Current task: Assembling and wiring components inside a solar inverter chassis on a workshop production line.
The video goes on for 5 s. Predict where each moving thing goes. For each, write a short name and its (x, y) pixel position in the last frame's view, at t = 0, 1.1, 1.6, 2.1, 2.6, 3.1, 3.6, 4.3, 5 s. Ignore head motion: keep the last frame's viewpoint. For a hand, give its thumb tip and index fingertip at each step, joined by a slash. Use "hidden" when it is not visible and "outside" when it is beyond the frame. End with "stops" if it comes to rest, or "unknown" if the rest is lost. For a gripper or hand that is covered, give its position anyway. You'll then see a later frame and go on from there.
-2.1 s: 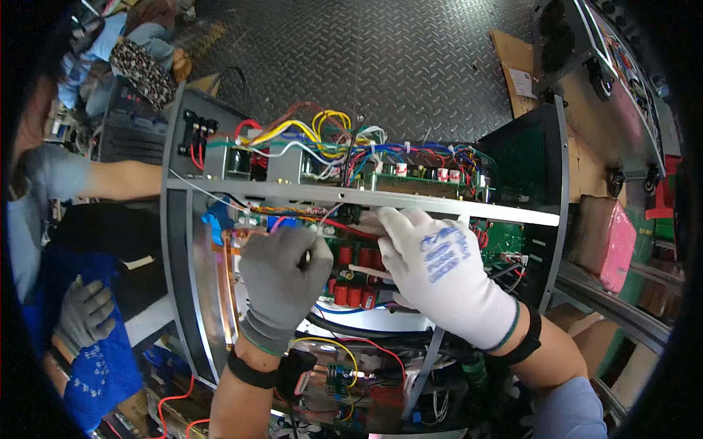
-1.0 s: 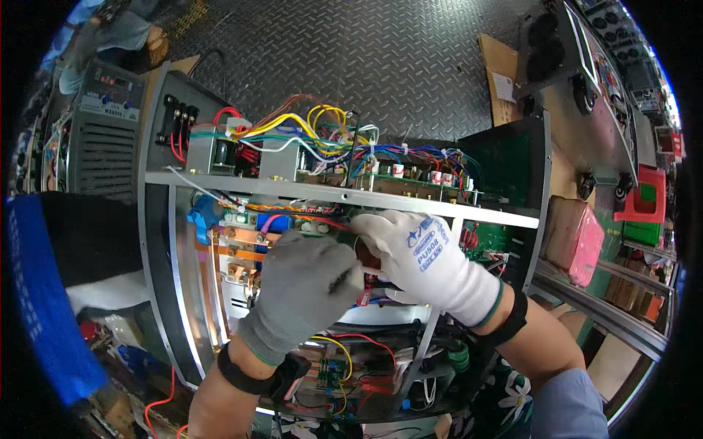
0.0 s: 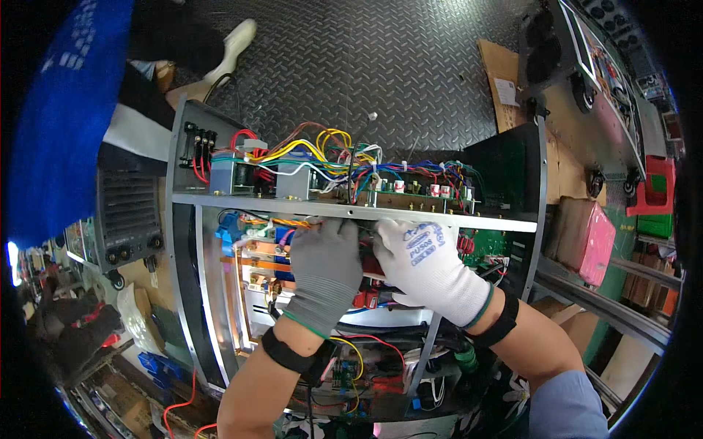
white cable tie: (368, 233) (354, 242) (355, 240) (374, 240) (372, 246) (376, 243) (376, 257) (381, 237) (403, 246)
left hand: (346, 243)/(347, 233) (333, 254)/(331, 236) (352, 268)/(350, 261) (358, 253)/(357, 237) (360, 251)/(349, 235) (369, 253)/(354, 241) (364, 242)/(342, 225) (390, 249)/(365, 237) (380, 241)/(367, 231)
right hand: (380, 248)/(387, 238) (379, 257)/(374, 230) (385, 246)/(380, 227) (390, 243)/(385, 229) (397, 247)/(388, 237) (391, 254)/(386, 243) (394, 294)/(382, 285) (427, 221)/(420, 220) (430, 264)/(423, 260)

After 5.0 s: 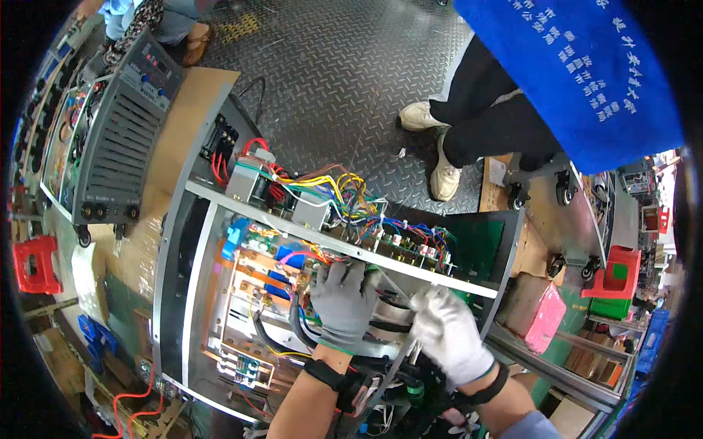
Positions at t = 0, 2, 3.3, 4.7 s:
right hand: (415, 305)/(408, 301) (583, 340)/(569, 344) (631, 202)/(630, 205) unknown

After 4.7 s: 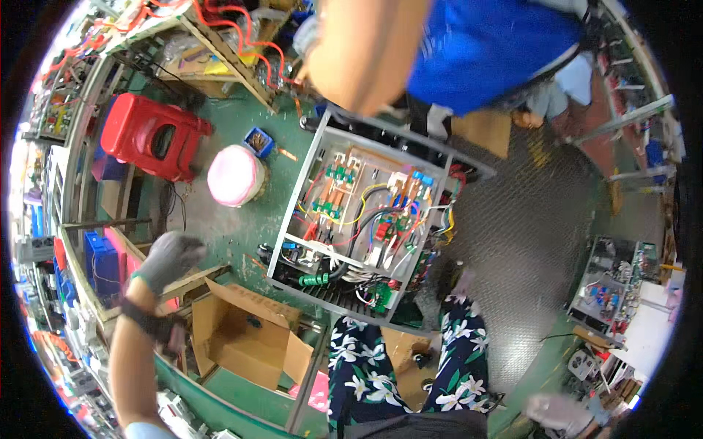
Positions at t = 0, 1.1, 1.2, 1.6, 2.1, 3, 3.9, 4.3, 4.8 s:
left hand: (208, 251)/(205, 252) (312, 235)/(306, 231) (309, 231)/(303, 227) (309, 229)/(304, 226) (316, 211)/(310, 208) (350, 194)/(343, 199) (338, 153)/(332, 152) (393, 182)/(394, 175) (391, 181)/(389, 177)
right hand: (515, 386)/(513, 372) (380, 322)/(365, 316) (381, 320)/(366, 316) (383, 309)/(369, 310) (384, 298)/(371, 300) (389, 288)/(377, 290) (393, 284)/(382, 283) stops

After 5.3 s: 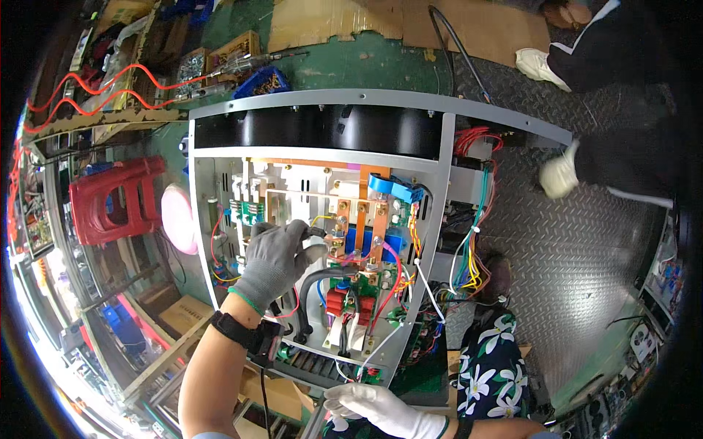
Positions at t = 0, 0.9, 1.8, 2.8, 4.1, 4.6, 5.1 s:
left hand: (321, 249)/(309, 236) (337, 271)/(331, 254) (330, 279)/(324, 273) (342, 408)/(336, 386) outside (450, 432)/(450, 423) (463, 419)/(460, 412)
right hand: (343, 401)/(330, 397) (348, 406)/(333, 401) (351, 397)/(335, 392) (352, 398)/(340, 394) (614, 345)/(610, 325) (394, 317)/(379, 304) (370, 304)/(366, 298)

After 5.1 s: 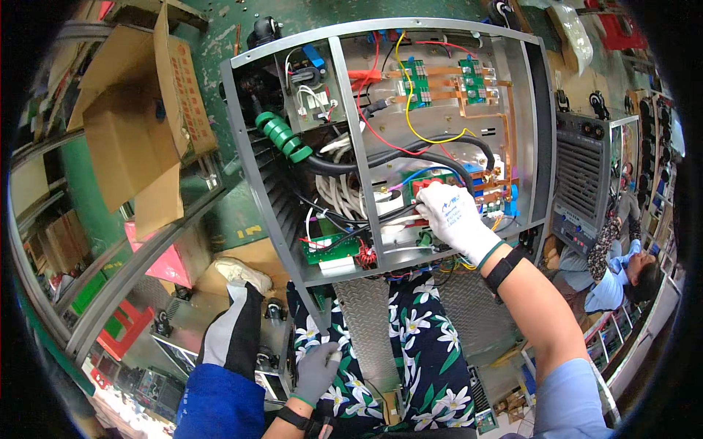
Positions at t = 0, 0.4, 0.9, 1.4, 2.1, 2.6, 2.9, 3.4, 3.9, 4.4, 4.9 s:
left hand: (337, 356)/(334, 347) (326, 295)/(318, 269) (317, 276)/(315, 260) (334, 336)/(330, 331) (357, 386)/(351, 378) (452, 380)/(443, 377) (499, 344)/(495, 335) (516, 310)/(507, 306) (524, 321)/(517, 319) (522, 323)/(516, 323) (514, 324)/(510, 326)
right hand: (419, 212)/(424, 206) (424, 220)/(425, 211) (427, 249)/(432, 215) (442, 344)/(445, 326) (552, 351)/(551, 348) (562, 287)/(561, 276) (550, 281)/(549, 272) (575, 262)/(572, 246) (513, 251)/(511, 245) (504, 221)/(505, 219) (499, 222)/(501, 219)

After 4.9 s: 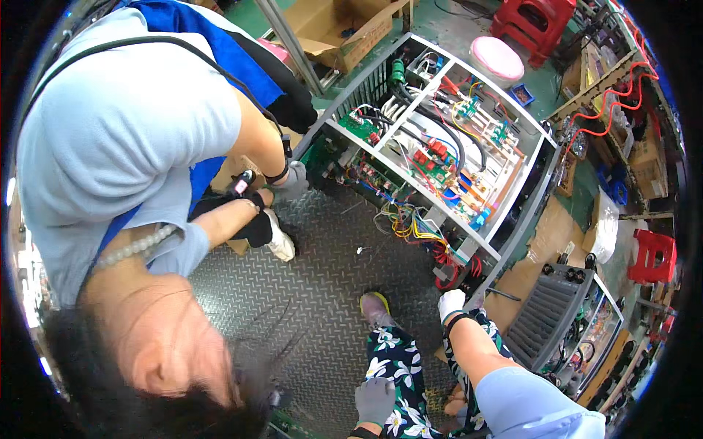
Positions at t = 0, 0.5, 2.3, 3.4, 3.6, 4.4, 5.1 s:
grey metal inverter chassis: (423, 165) (437, 160) (429, 159) (385, 147) (372, 158) (283, 253) (279, 346)
left hand: (392, 383)/(386, 384) (397, 376)/(389, 377) (606, 262)/(592, 243) (362, 322)/(350, 314) (347, 346)/(341, 342) (351, 290)/(338, 285) (365, 367)/(362, 363)
right hand: (444, 301)/(446, 303) (453, 302)/(454, 304) (557, 66)/(558, 68) (632, 245)/(627, 238) (606, 142)/(596, 129) outside (532, 76)/(525, 81)

